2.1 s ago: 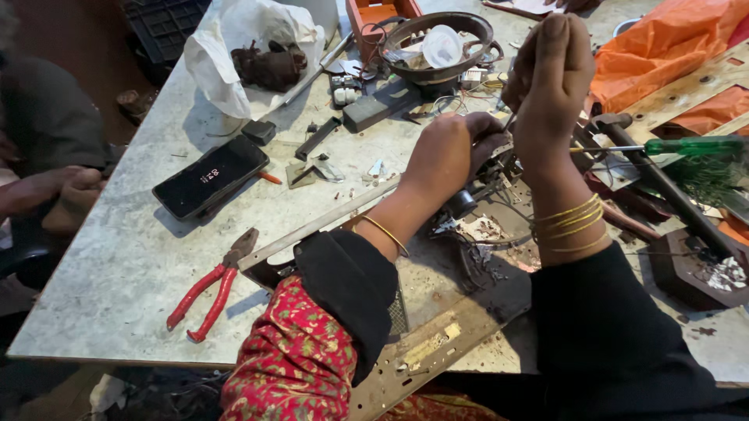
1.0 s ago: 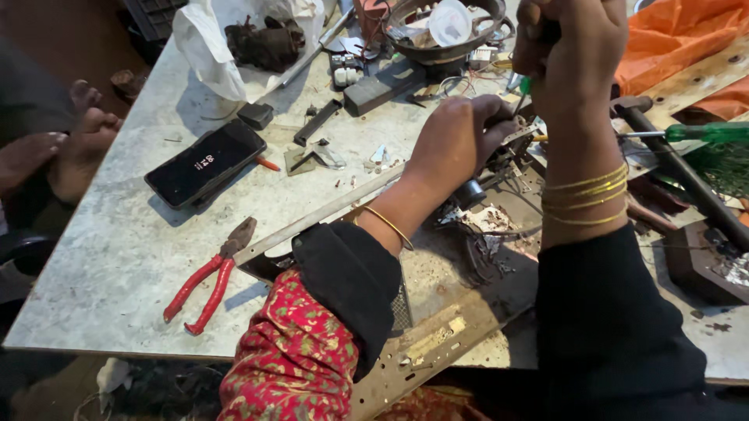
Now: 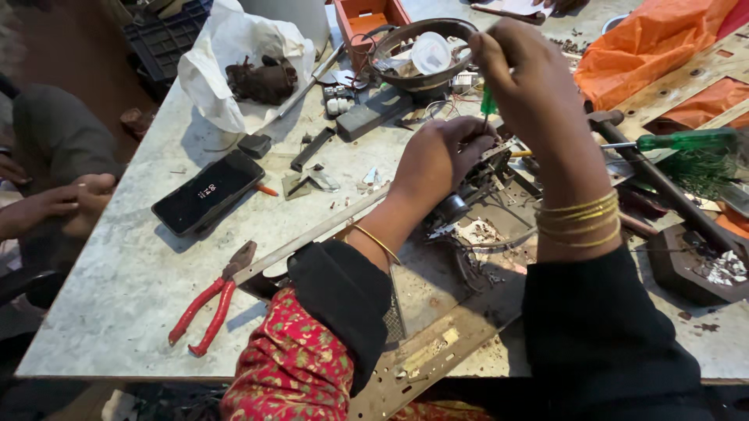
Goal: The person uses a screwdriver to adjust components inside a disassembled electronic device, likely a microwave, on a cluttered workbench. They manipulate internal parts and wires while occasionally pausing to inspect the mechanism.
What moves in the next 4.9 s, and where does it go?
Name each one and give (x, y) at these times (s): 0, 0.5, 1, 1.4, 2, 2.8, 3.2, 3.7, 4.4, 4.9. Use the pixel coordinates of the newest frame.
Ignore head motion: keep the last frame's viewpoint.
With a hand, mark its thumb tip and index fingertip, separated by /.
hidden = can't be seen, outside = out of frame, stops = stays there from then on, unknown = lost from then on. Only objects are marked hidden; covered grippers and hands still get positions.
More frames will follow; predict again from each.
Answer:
small green-handled screwdriver: (488, 99) (521, 159) (515, 202) (529, 193) (526, 189) (546, 183) (562, 171) (545, 178) (533, 195) (547, 189)
left hand: (492, 142)/(490, 134) (477, 141)/(487, 127) (479, 129)/(487, 117) (479, 131)/(484, 115) (465, 163)/(462, 145) (473, 174)/(469, 145) (473, 173)/(469, 143) (472, 175)/(471, 143) (466, 166)/(465, 140) (469, 168)/(468, 140)
right hand: (478, 40)/(497, 57) (526, 173)/(533, 157) (514, 220)/(515, 203) (524, 208)/(529, 194) (528, 203)/(525, 191) (538, 199)/(542, 179) (545, 189)/(549, 168) (534, 191)/(531, 170) (537, 210)/(532, 194) (541, 200)/(538, 194)

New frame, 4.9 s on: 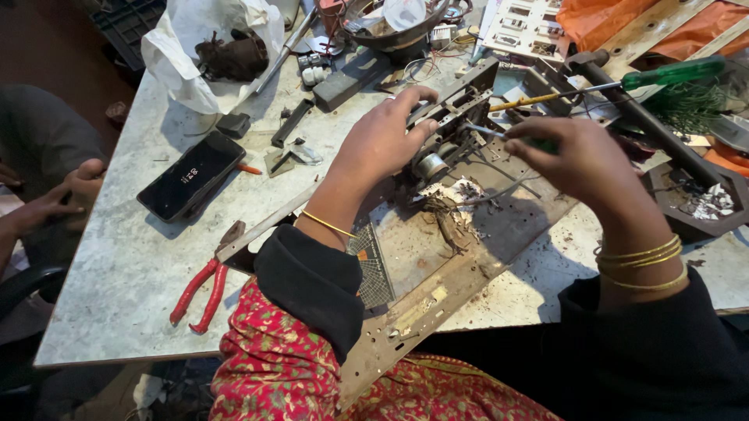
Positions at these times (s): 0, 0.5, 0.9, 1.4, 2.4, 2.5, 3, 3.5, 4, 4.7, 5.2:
small green-handled screwdriver: (515, 139) (516, 140) (523, 150) (518, 150) (515, 150) (514, 150) (514, 149) (502, 154) (488, 146) (482, 143) (492, 152)
metal device chassis with mechanism: (421, 226) (422, 226) (421, 227) (421, 227) (420, 226) (420, 227) (420, 225) (415, 225) (407, 222) stops
left hand: (433, 126)/(430, 97) (434, 126)/(430, 97) (433, 125)/(429, 96) (447, 134)/(424, 94) (444, 136)/(423, 96) (445, 135)/(422, 96) (445, 136)/(422, 97) (451, 154)/(417, 93) (444, 149)/(409, 88) (436, 143)/(402, 88) (438, 142)/(402, 83)
right hand: (509, 151)/(508, 146) (510, 151)/(511, 137) (526, 156)/(529, 154) (524, 151)/(532, 167) (523, 154)/(530, 161) (522, 153)/(529, 160) (521, 157)/(526, 157) (505, 163)/(505, 166) (503, 159)/(494, 142) (493, 162)/(485, 146) (493, 161)/(494, 151)

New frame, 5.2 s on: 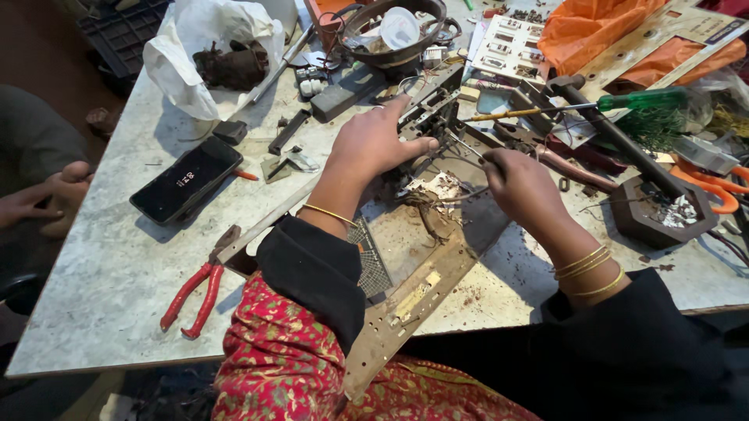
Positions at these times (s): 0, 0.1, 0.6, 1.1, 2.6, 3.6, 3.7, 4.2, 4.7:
small green-handled screwdriver: (485, 159) (484, 156) (481, 160) (481, 149) (477, 149) (472, 150) (480, 159) (474, 147) (485, 156)
right hand: (486, 167)/(486, 159) (485, 165)/(486, 154) (482, 167)/(482, 162) (485, 163)/(481, 149) (490, 163)/(480, 147) (479, 161)/(476, 155) (468, 167)/(476, 155) (482, 161)/(478, 149) (482, 163)/(491, 157)

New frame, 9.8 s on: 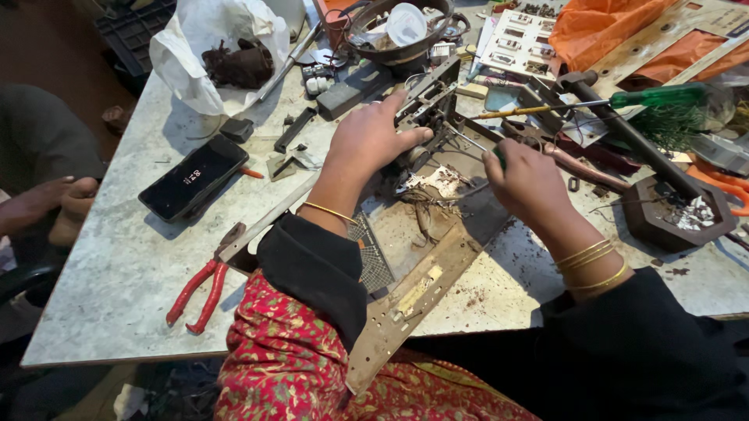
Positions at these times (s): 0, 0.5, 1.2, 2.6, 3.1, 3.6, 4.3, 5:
small green-handled screwdriver: (490, 153) (491, 151) (484, 154) (492, 147) (511, 132) (494, 153) (481, 146) (482, 147)
metal device chassis with mechanism: (404, 218) (403, 218) (404, 218) (403, 217) (406, 218) (417, 230) stops
left hand: (429, 137)/(399, 89) (428, 137)/(400, 88) (429, 138)/(400, 88) (431, 135)/(400, 87) (429, 137)/(401, 88) (452, 153)/(428, 104) (452, 157)/(424, 106) (453, 157)/(420, 115)
right hand: (488, 155)/(501, 159) (483, 159)/(501, 154) (482, 156)/(486, 155) (487, 155)/(508, 151) (506, 142)/(524, 141) (480, 151)/(490, 149) (477, 148)/(486, 147) (476, 153)/(485, 156)

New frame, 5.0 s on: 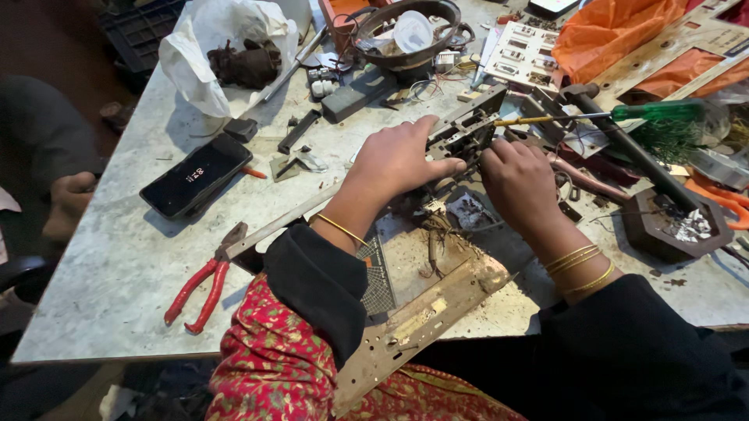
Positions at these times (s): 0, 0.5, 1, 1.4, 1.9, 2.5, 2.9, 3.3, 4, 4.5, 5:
small green-handled screwdriver: (490, 159) (491, 160) (495, 163) (512, 174) (518, 165) (538, 164) (525, 192) (518, 192) (518, 191) (517, 180) (519, 184)
right hand: (484, 165)/(493, 168) (485, 167)/(492, 153) (483, 160)/(492, 157) (494, 177)/(515, 155) (516, 181)/(529, 171) (549, 170)/(542, 170) (531, 197)/(521, 192) (526, 198)/(514, 192) (524, 193)/(511, 191) (528, 197)/(518, 176) (519, 197)/(518, 181)

